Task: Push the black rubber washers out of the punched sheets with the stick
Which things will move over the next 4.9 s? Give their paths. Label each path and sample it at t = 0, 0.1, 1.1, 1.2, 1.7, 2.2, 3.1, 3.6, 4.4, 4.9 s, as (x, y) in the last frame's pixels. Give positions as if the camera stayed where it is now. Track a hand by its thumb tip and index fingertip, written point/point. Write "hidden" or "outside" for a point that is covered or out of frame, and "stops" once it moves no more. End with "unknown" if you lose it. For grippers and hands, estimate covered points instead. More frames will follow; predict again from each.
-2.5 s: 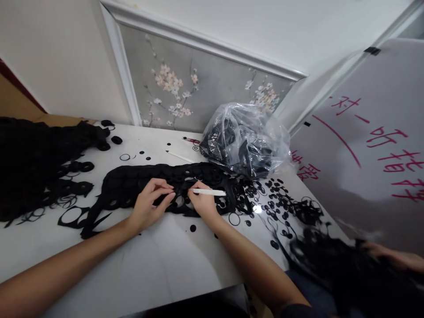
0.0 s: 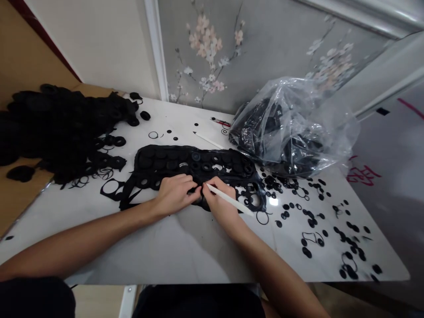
white pointed stick: (229, 200) (229, 196) (236, 191) (235, 190) (234, 188) (274, 215) (346, 198) (398, 203) (358, 189) (261, 201)
black punched rubber sheet: (195, 178) (195, 179) (198, 178) (198, 178) (197, 180) (205, 170) stops
stack of black rubber washers: hidden hidden hidden hidden (148, 168) (215, 177) (294, 163) (336, 149) (294, 116) (298, 89)
left hand: (200, 187)/(195, 192) (198, 187)/(195, 193) (187, 181)/(191, 181) (189, 182)/(192, 182) (173, 174)/(174, 170) (226, 177)/(235, 173) (296, 185)/(321, 136) (329, 170)/(382, 92) (292, 98)/(308, 112) (316, 82)/(298, 92)
right hand: (206, 185)/(206, 191) (208, 184)/(208, 190) (200, 185)/(201, 189) (200, 183)/(202, 189) (202, 183)/(204, 189) (230, 179)/(221, 167) (309, 161)/(288, 156) (328, 161)/(326, 138) (323, 149)/(301, 145) (249, 170)/(242, 166)

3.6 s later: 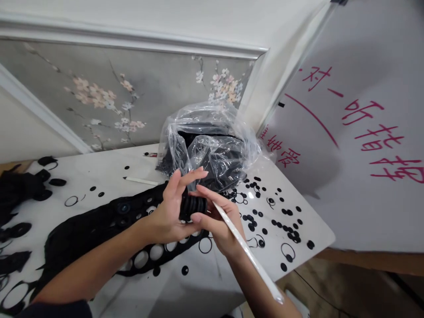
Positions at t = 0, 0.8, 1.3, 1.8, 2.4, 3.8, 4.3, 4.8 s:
white pointed stick: (242, 245) (238, 223) (194, 244) (213, 234) (144, 246) (134, 277) (143, 265) (154, 273)
black punched rubber sheet: (123, 237) (123, 237) (123, 237) (123, 237) (125, 247) (128, 248) (117, 253) (129, 251)
stack of black rubber washers: (193, 208) (164, 179) (191, 131) hidden hidden hidden hidden hidden
left hand: (204, 220)/(181, 172) (157, 163)/(176, 170) (199, 124)/(195, 130) (171, 147)/(180, 142) (97, 273)/(100, 271) (103, 268)/(103, 274) stops
right hand: (192, 219)/(198, 188) (205, 194)/(201, 184) (174, 216)/(174, 209) (194, 211)/(187, 204) (104, 262)/(112, 265) (111, 262)/(113, 268) (108, 268)/(113, 270) unknown

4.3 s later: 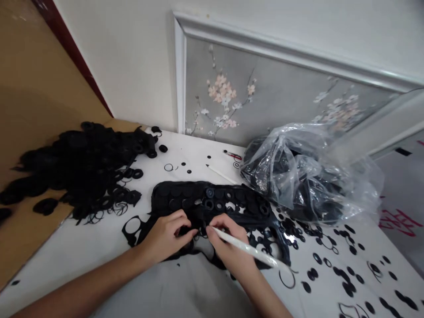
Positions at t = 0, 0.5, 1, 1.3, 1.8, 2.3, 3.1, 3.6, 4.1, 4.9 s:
white pointed stick: (248, 249) (293, 268) (390, 307) (249, 243) (243, 244) (238, 247) (247, 268) (240, 279) (245, 254) (259, 262)
black punched rubber sheet: (212, 223) (214, 226) (216, 230) (214, 234) (216, 227) (216, 225) (217, 225) (220, 221) stops
stack of black rubber washers: (184, 231) (178, 230) (155, 230) (141, 230) (179, 237) (184, 237) (181, 253) (181, 245) (175, 260) (182, 272)
left hand: (194, 231)/(191, 232) (192, 229)/(188, 234) (155, 221)/(139, 226) (159, 228)/(153, 226) (188, 238)/(185, 231) (195, 234)/(192, 233) (182, 257)/(189, 251) (179, 246)/(184, 233) (173, 268)/(174, 267) (171, 268)/(176, 279)

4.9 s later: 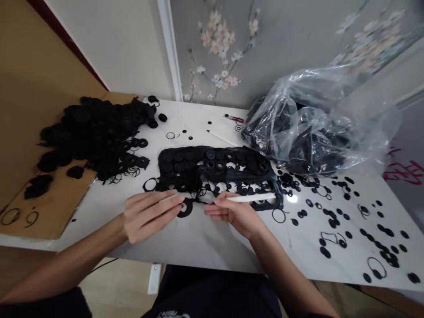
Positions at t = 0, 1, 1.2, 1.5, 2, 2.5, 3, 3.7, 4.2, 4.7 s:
white pointed stick: (246, 199) (294, 213) (297, 214) (301, 221) (285, 203) (238, 184) (234, 193) (231, 194) (223, 196) (238, 189)
left hand: (175, 205)/(179, 210) (329, 94)/(318, 86) (305, 99)/(304, 93) (276, 127)/(274, 125) (195, 186)/(197, 178) (196, 187)/(194, 187) (198, 189)/(193, 189) (199, 188)/(196, 188) (192, 181)/(193, 183) (153, 150)/(160, 160)
right hand: (215, 199)/(219, 202) (266, 204)/(263, 208) (268, 204)/(266, 209) (270, 210)/(267, 214) (249, 191)/(247, 197) (204, 181)/(206, 186) (204, 185)/(206, 190) (205, 186)/(205, 191) (205, 185)/(204, 190) (210, 183)/(209, 187)

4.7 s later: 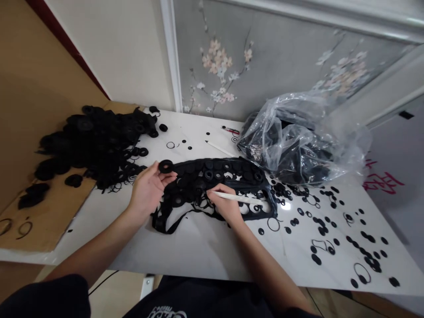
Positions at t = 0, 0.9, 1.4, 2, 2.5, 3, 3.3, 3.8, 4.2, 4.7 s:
white pointed stick: (237, 198) (231, 206) (232, 204) (228, 210) (220, 218) (235, 216) (228, 217) (231, 212) (216, 218) (222, 214)
stack of black rubber washers: (166, 167) (185, 205) (185, 206) (189, 203) (181, 203) (161, 198) (159, 198) (174, 213) (174, 209) (170, 219)
left hand: (159, 161)/(165, 170) (192, 201)/(192, 201) (193, 201)/(192, 201) (194, 202)/(192, 205) (191, 201)/(191, 204) (157, 191)/(161, 194) (156, 191)/(164, 189) (185, 210)/(179, 213) (183, 210)/(176, 213) (185, 214)/(174, 221)
right hand: (210, 192)/(210, 196) (200, 198)/(201, 202) (200, 198)/(203, 203) (201, 200)/(202, 205) (203, 198)/(201, 203) (206, 199)/(208, 202) (194, 207)/(195, 208) (201, 205)/(202, 208) (190, 209)/(191, 211) (189, 207)/(190, 211)

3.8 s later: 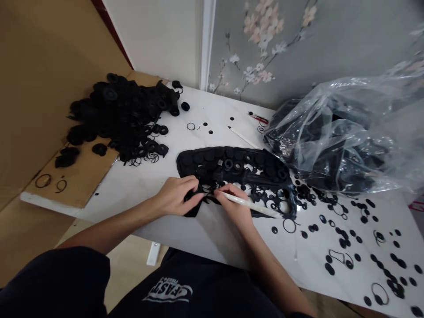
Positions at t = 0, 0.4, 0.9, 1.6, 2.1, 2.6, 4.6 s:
white pointed stick: (246, 204) (232, 208) (238, 204) (231, 205) (223, 212) (225, 208) (236, 196)
left hand: (201, 194)/(194, 195) (197, 193)/(190, 194) (199, 198)/(187, 202) (197, 197)/(193, 201) (199, 194)/(194, 201) (201, 193)/(195, 197) (200, 175)/(205, 182)
right hand: (216, 191)/(216, 195) (206, 194)/(206, 196) (205, 191)/(204, 195) (205, 193)/(203, 198) (206, 192)/(203, 199) (207, 192)/(204, 197) (206, 185)/(207, 188)

